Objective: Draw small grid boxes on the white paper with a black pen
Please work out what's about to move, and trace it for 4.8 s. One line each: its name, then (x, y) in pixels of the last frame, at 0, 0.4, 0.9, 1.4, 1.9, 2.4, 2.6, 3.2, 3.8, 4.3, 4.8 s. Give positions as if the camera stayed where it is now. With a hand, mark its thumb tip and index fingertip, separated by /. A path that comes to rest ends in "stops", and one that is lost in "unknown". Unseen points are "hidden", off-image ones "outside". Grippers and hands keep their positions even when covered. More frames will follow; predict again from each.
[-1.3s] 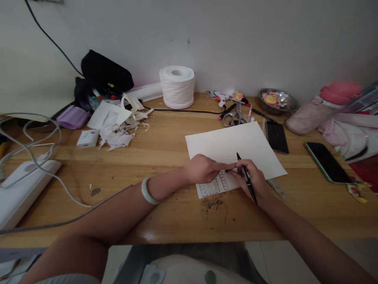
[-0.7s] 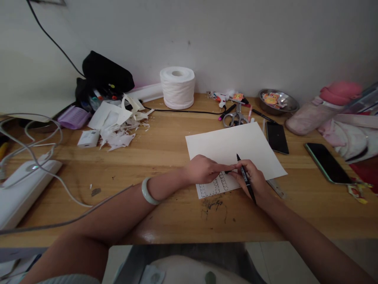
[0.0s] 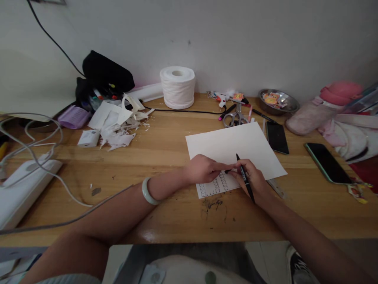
black pen: (246, 179) (247, 177) (262, 190) (246, 187) (248, 183) (256, 168) (255, 164) (252, 156) (226, 148) stops
right hand: (231, 172)/(234, 168) (236, 170)/(238, 163) (240, 183)/(236, 183) (232, 183)/(232, 185) (233, 179)/(236, 181) (239, 167)/(245, 169) (237, 165)/(242, 168) (240, 155)/(245, 161) (219, 151)/(224, 156) stops

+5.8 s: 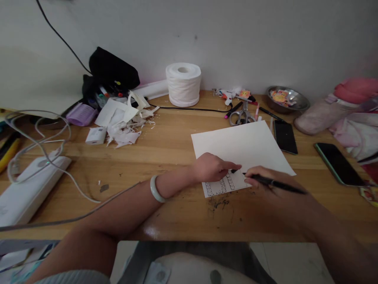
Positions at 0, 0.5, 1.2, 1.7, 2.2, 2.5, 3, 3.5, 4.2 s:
black pen: (273, 183) (240, 198) (235, 193) (236, 194) (288, 166) (269, 162) (264, 166) stops
right hand: (251, 181)/(247, 181) (237, 188)/(231, 190) (233, 185)/(228, 183) (234, 186)/(229, 186) (263, 161)/(264, 159) (254, 155)/(251, 155) (243, 169)/(251, 162) stops

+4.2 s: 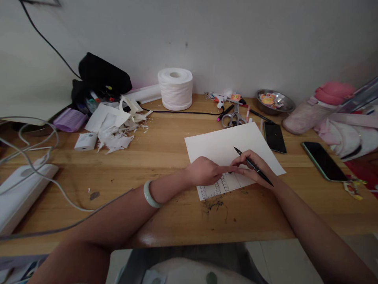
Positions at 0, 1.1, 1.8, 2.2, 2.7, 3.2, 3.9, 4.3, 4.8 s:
black pen: (254, 166) (254, 163) (252, 164) (252, 163) (244, 148) (236, 149) stops
right hand: (236, 170)/(241, 163) (240, 168)/(241, 161) (238, 169)/(238, 163) (239, 168)/(239, 162) (235, 152)/(232, 158) (228, 156)/(228, 163) (229, 156)/(228, 163) (230, 156)/(230, 163) (231, 157)/(230, 165)

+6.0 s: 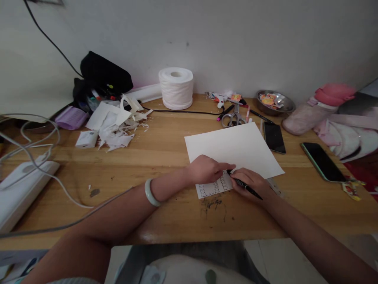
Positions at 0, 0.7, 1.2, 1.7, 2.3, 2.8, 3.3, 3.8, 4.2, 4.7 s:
black pen: (245, 186) (258, 172) (250, 171) (253, 173) (268, 168) (257, 183) (255, 183) (256, 176) (262, 166) (259, 166)
right hand: (235, 180)/(231, 179) (242, 170)/(241, 171) (234, 172)/(236, 166) (236, 169)/(239, 167) (255, 162)/(251, 157) (242, 176)/(238, 179) (241, 176)/(238, 177) (243, 172)/(241, 172) (246, 162)/(246, 167) (242, 163)/(243, 167)

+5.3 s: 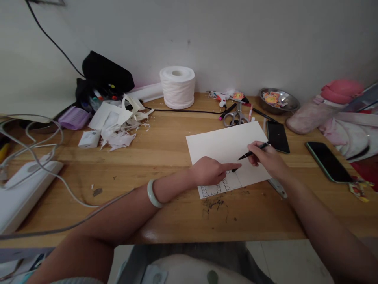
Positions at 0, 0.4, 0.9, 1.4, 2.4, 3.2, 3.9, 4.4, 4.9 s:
black pen: (254, 151) (235, 147) (233, 147) (241, 145) (250, 190) (269, 176) (256, 181) stops
right hand: (246, 147)/(249, 154) (227, 150)/(234, 157) (227, 150)/(234, 158) (234, 146)/(240, 154) (239, 182)/(237, 184) (251, 169)/(253, 167) (241, 173)/(241, 168) stops

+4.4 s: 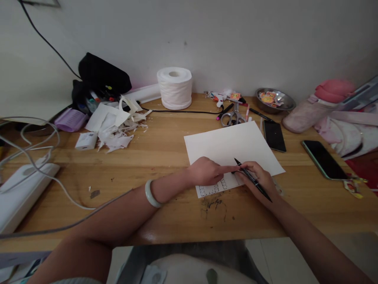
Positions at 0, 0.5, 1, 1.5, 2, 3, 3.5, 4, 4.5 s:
black pen: (253, 180) (253, 180) (269, 193) (252, 194) (257, 190) (249, 145) (231, 149) (231, 148) (239, 146)
right hand: (239, 172)/(239, 167) (239, 173)/(239, 167) (247, 176)/(252, 179) (237, 181)/(243, 184) (242, 180)/(248, 182) (239, 149)/(242, 156) (226, 156)/(229, 162) (227, 155)/(230, 161) (232, 150)/(234, 156)

